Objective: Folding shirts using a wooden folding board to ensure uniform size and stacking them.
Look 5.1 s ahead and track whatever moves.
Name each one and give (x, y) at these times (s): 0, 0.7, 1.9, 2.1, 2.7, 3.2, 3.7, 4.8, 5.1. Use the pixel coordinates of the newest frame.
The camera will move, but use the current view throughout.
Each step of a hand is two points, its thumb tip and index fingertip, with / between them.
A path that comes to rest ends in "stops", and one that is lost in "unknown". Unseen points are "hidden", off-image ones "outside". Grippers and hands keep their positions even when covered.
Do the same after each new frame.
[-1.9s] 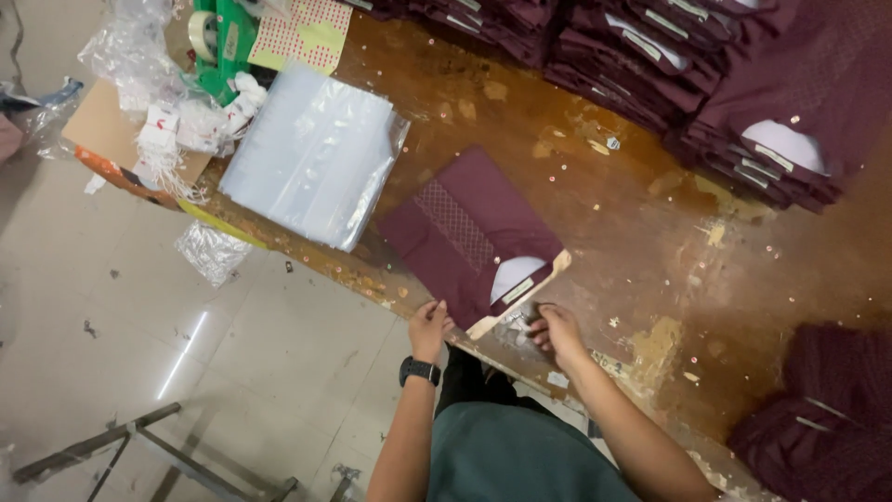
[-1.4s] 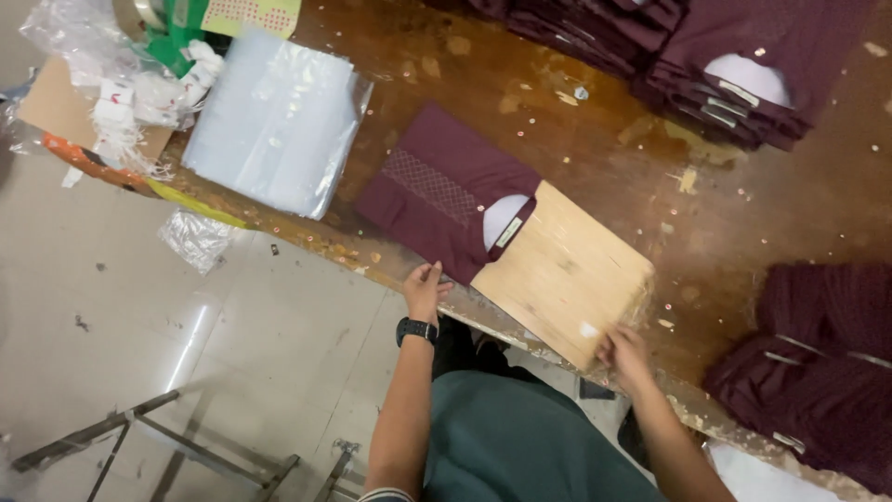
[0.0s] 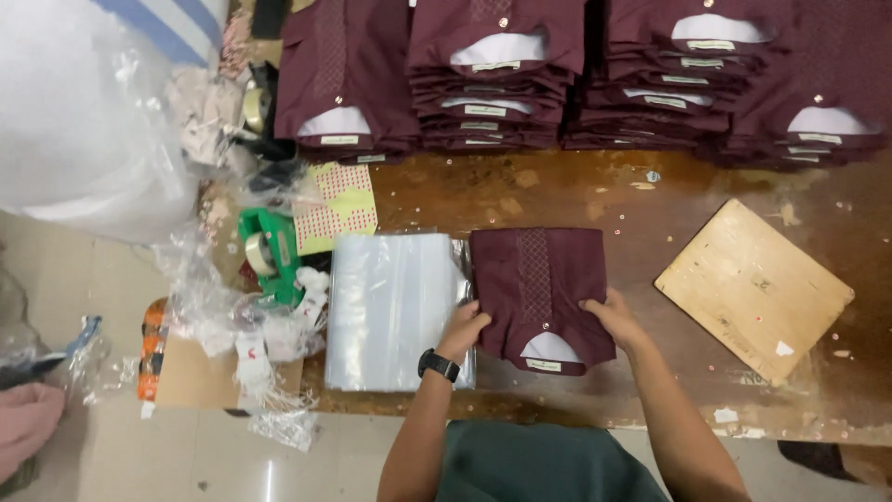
maroon shirt with patterned placket: (541, 297) outside (528, 20) stops
maroon shirt with patterned placket: hidden hidden hidden outside outside outside outside outside (747, 326)
left hand: (492, 319)/(494, 303) (408, 11)/outside (642, 460)/(665, 453) outside outside outside outside (679, 495)/(672, 484) (534, 419)/(533, 431)
right hand: (576, 302)/(581, 290) outside (645, 466)/(660, 451) outside outside outside outside outside (651, 190)/(660, 154)

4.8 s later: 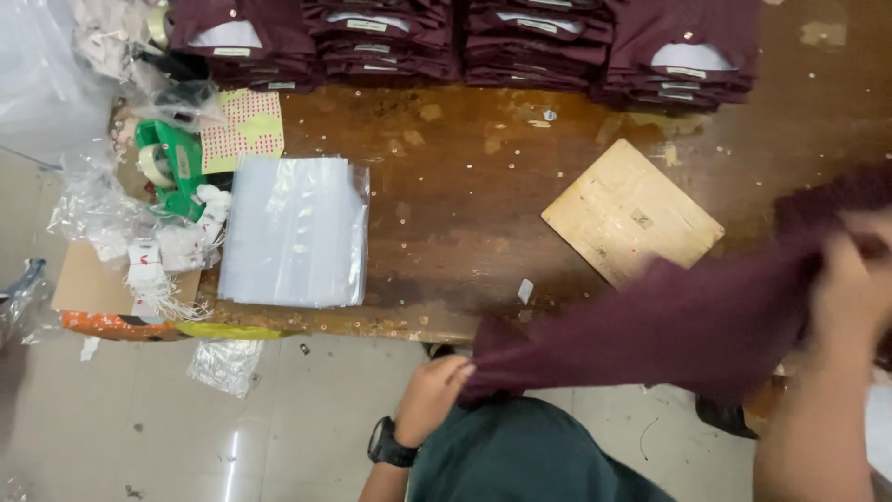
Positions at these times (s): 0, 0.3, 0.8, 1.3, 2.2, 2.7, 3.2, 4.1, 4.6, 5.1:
wooden folding board: (631, 216) (631, 216) (631, 216) hidden hidden (788, 225) (727, 161) (435, 240) (408, 214) (408, 214)
maroon shirt with patterned placket: (662, 321) (562, 230) (519, 216) (553, 223) (549, 235) (552, 231) (552, 231) (552, 231) (562, 245) (560, 246)
left hand: (471, 368)/(474, 364) (377, 316)/(379, 331) (402, 216)/(392, 200) (434, 193)/(417, 170) (584, 237)/(580, 213) (586, 240)/(581, 214) (453, 257)/(444, 237) (348, 274)/(338, 257) (419, 373)/(417, 364) (407, 373)/(392, 362)
right hand: (825, 246)/(811, 248) (459, 85)/(465, 50) (582, 256)/(605, 240) (593, 222)/(606, 197) (718, 236)/(720, 241) (845, 178)/(871, 167) (868, 136)/(838, 131) (575, 320)/(591, 305) (650, 376)/(617, 351) (695, 368)/(696, 366)

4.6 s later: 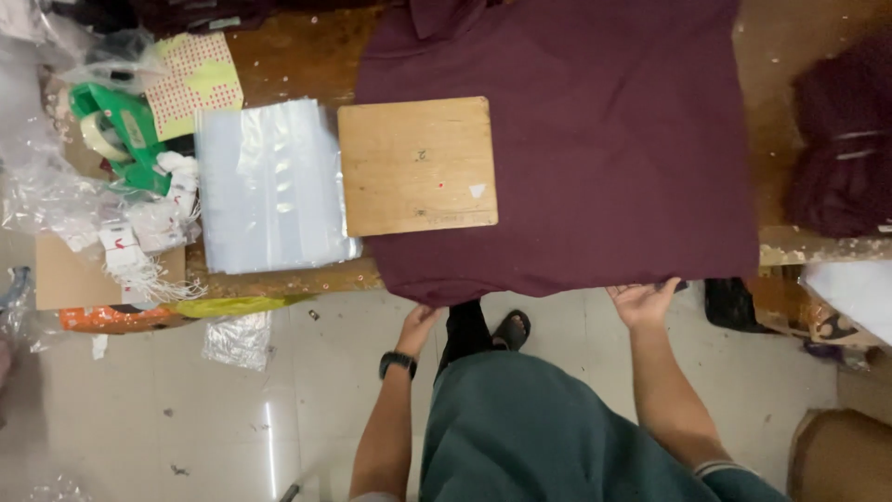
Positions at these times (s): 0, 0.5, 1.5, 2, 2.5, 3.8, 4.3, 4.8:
maroon shirt with patterned placket: (571, 153) (573, 151) (554, 96) (562, 102) stops
left hand: (440, 308)/(436, 300) (429, 307)/(411, 300) (491, 161)/(490, 135) (593, 165)/(603, 149) (596, 168)/(606, 150) (603, 168)/(606, 154) (630, 162)/(638, 135) (628, 161)/(638, 135)
right hand: (680, 274)/(642, 255) (730, 257)/(730, 255) (699, 141)/(720, 127) (650, 105)/(653, 103) (736, 46)/(744, 52) (666, 78)/(680, 94) (672, 84)/(669, 86) (804, 30)/(796, 30)

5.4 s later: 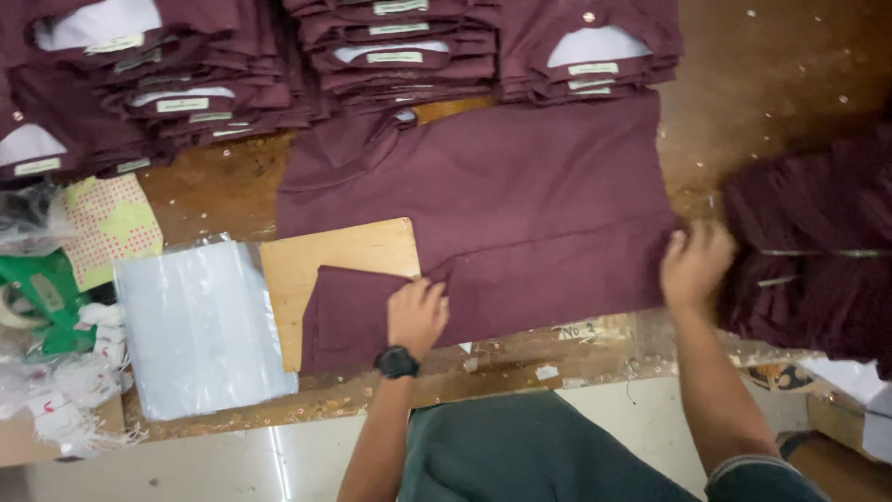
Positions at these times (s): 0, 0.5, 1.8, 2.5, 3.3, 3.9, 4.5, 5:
maroon shirt with patterned placket: (481, 230) (483, 223) (485, 233) (489, 252) (482, 272) (477, 278) (476, 275) (481, 264)
left hand: (444, 299)/(443, 283) (296, 156)/(267, 142) (284, 208)/(285, 209) (288, 277)/(283, 300) (314, 321)/(312, 327) (418, 308)/(416, 283) (562, 293)/(551, 269) (680, 301)/(684, 273)
right hand: (679, 235)/(694, 223) (622, 102)/(647, 101) (769, 159)/(758, 154) (685, 195)/(681, 181) (415, 268)/(409, 251) (489, 227)/(486, 199) (646, 182)/(652, 177) (650, 177)/(645, 162)

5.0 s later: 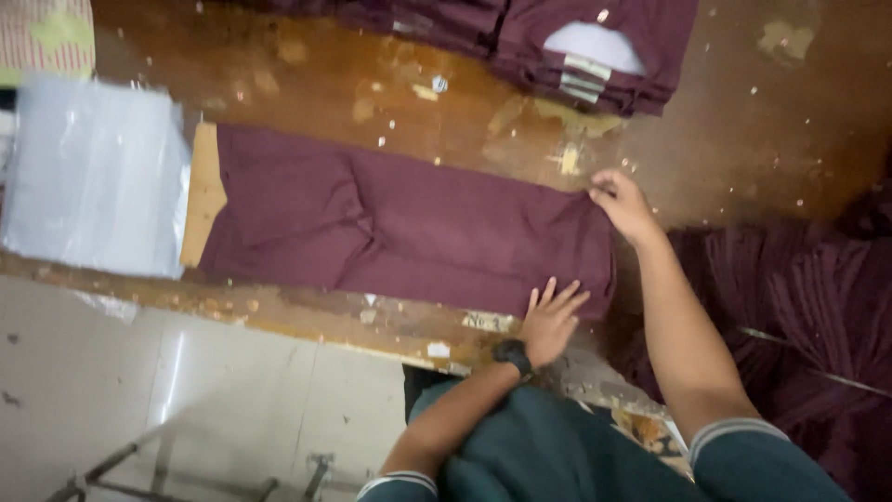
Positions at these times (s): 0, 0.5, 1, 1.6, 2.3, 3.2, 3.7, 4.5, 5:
wooden folding board: (203, 192) (203, 192) (203, 192) (203, 192) (271, 243) (363, 274) (382, 266) (396, 282) (381, 278)
maroon shirt with patterned placket: (411, 223) (357, 219) (329, 217) (248, 207) (159, 208) (271, 226) (275, 220) (296, 170) (300, 170)
left hand: (575, 319)/(588, 293) (431, 298)/(433, 297) (435, 300)/(427, 288) (201, 264)/(218, 267) (149, 323)/(157, 343) (264, 311)/(260, 309) (185, 238)/(186, 244) (207, 146)/(210, 149) (216, 159)/(207, 150)
right hand: (592, 192)/(594, 177) (486, 245)/(463, 233) (437, 239)/(436, 233) (158, 182)/(149, 169) (239, 166)/(226, 139) (362, 201)/(363, 187) (361, 271)/(364, 276) (400, 321)/(404, 330) (376, 309)/(381, 316)

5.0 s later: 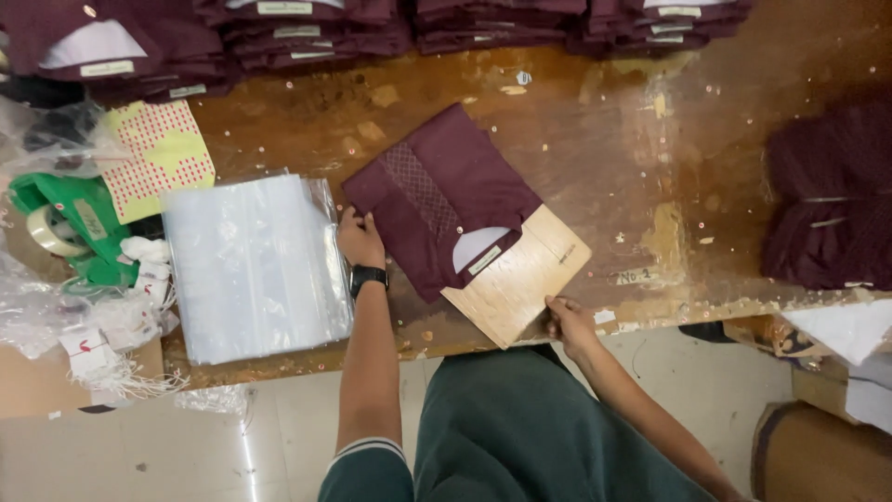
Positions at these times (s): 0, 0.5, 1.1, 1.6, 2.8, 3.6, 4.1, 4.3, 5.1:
wooden folding board: (520, 276) (650, 304) (645, 191) stops
maroon shirt with patterned placket: (439, 199) (442, 198) (439, 209) (434, 212) (441, 211) (446, 213) (444, 221) (463, 229) outside
left hand: (365, 215)/(352, 210) (369, 212)/(347, 205) (413, 280)/(397, 274) (404, 233)/(384, 245) (373, 183)/(370, 189) (379, 215)/(358, 208) (391, 231)/(377, 239) (409, 229)/(393, 219) outside
right hand: (548, 300)/(550, 306) (734, 328)/(731, 329) (520, 199)/(523, 193) (477, 184)/(488, 172) (481, 171)/(482, 173) (497, 213)/(498, 207) (487, 186)/(498, 181) (510, 191)/(539, 142) outside

